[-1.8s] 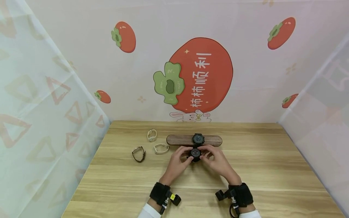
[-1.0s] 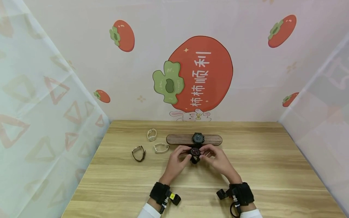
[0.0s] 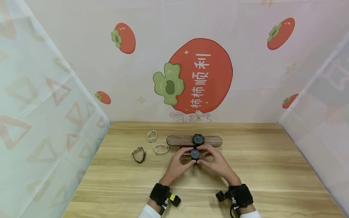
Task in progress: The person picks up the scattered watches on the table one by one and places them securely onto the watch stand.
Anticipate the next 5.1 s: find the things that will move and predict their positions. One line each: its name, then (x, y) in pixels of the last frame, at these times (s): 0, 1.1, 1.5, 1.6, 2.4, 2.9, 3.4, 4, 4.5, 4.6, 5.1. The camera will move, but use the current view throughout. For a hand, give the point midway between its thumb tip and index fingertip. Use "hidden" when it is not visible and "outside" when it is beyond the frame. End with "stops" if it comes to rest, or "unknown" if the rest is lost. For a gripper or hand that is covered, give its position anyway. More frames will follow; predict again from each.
black watch with dark blue dial: (195, 155) (197, 156) (197, 155) (197, 155) (199, 154) (201, 152) (205, 150) (211, 149) (215, 148) (215, 148) (218, 147)
left hand: (193, 156) (193, 156) (186, 152) (180, 146) (169, 141) stops
right hand: (194, 156) (194, 157) (194, 156) (194, 156) (197, 155) (198, 153) (202, 151) (208, 149) (212, 149) (212, 148) (215, 148)

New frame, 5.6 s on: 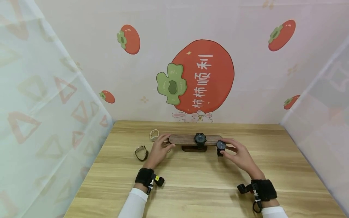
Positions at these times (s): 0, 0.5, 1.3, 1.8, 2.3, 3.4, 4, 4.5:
black watch with dark blue dial: (221, 146) (226, 145) (226, 141) (224, 141) (222, 141) (220, 141) (216, 140) (213, 140)
right hand: (218, 146) (224, 145) (225, 142) (222, 142) (220, 141) (218, 140) (214, 141) (212, 140)

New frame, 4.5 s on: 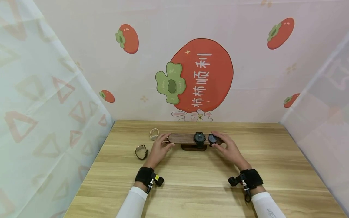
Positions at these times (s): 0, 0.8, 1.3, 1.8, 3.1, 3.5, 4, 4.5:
left hand: (170, 139) (171, 138) (170, 139) (169, 139) (156, 150) (158, 152) (161, 153) (165, 154)

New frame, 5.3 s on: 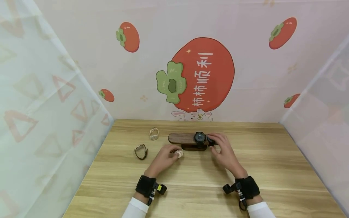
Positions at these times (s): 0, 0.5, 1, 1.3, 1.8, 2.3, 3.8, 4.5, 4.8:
cream watch with round white dial: (178, 154) (187, 154) (191, 154) (192, 153) (193, 152) (194, 151) (195, 153) stops
left hand: (178, 153) (186, 150) (190, 150) (191, 149) (190, 151) (191, 152) (194, 154) stops
right hand: (207, 142) (197, 149) (194, 152) (193, 152) (193, 153) stops

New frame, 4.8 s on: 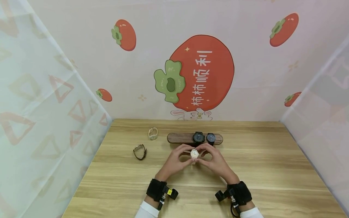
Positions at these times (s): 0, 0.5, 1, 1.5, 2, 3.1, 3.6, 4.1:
cream watch with round white dial: (195, 154) (194, 155) (195, 155) (194, 156) (190, 156) (175, 149) (171, 147) (166, 144)
left hand: (193, 155) (192, 156) (192, 156) (192, 157) (188, 157) (173, 151) (169, 149) (163, 146)
right hand: (193, 156) (192, 156) (201, 151) (215, 140) stops

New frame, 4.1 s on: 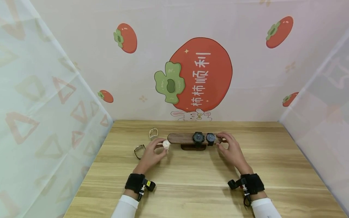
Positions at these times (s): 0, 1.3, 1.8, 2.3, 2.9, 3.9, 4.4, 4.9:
cream watch with round white dial: (166, 144) (166, 136) (168, 137) (170, 137) (171, 138) (175, 138) stops
left hand: (164, 146) (164, 137) (166, 138) (167, 138) (169, 138) (173, 138) (174, 139) (176, 139)

